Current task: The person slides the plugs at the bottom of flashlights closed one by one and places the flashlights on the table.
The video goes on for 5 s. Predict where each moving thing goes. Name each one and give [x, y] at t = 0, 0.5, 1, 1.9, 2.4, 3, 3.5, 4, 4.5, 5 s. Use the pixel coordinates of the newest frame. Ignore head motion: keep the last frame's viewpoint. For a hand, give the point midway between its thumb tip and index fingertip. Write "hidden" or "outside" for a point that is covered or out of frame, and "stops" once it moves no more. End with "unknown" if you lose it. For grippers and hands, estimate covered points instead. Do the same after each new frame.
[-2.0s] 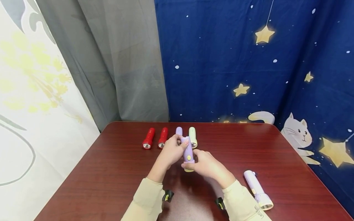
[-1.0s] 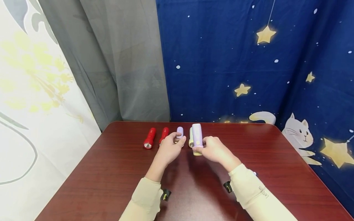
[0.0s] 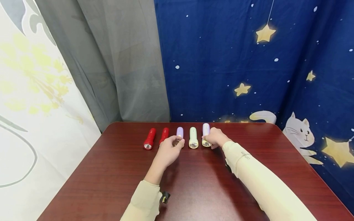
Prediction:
purple flashlight with yellow rim: [260, 191] [260, 191] [260, 191] [260, 191] [260, 191] [258, 192] [238, 184] [201, 158] [195, 148] [195, 151]
left hand: [181, 141] [180, 141] [181, 142] [182, 142] [182, 143] [181, 144] [185, 146] [198, 147] [194, 141] [193, 145]
right hand: [203, 138] [202, 140] [205, 140] [232, 153] [245, 173] [246, 176] [226, 168] [198, 141] [194, 133] [192, 136]

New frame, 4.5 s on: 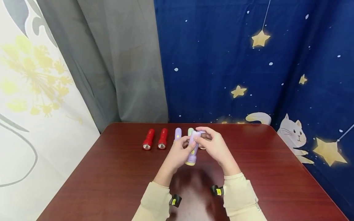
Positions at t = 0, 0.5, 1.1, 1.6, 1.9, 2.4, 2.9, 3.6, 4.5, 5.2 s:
purple flashlight with yellow rim: [193, 148] [193, 151] [193, 148] [196, 155] [194, 154] [194, 155] [191, 155] [194, 158] [195, 163] [195, 162]
left hand: [193, 141] [191, 144] [191, 143] [194, 147] [191, 147] [191, 148] [190, 149] [192, 151] [194, 155] [194, 154]
right hand: [193, 133] [191, 137] [191, 135] [194, 140] [192, 140] [191, 141] [189, 142] [191, 145] [193, 149] [193, 148]

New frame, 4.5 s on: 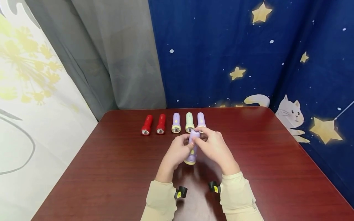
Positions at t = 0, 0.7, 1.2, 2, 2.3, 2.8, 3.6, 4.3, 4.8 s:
purple flashlight with yellow rim: [192, 147] [193, 147] [192, 146] [192, 146] [191, 145] [187, 140] [195, 131] [214, 115] [214, 122]
left hand: [192, 141] [192, 140] [192, 139] [191, 139] [189, 137] [183, 132] [181, 131] [171, 134] [168, 135]
right hand: [191, 135] [191, 134] [190, 134] [190, 134] [190, 131] [184, 143] [193, 133] [213, 116] [213, 122]

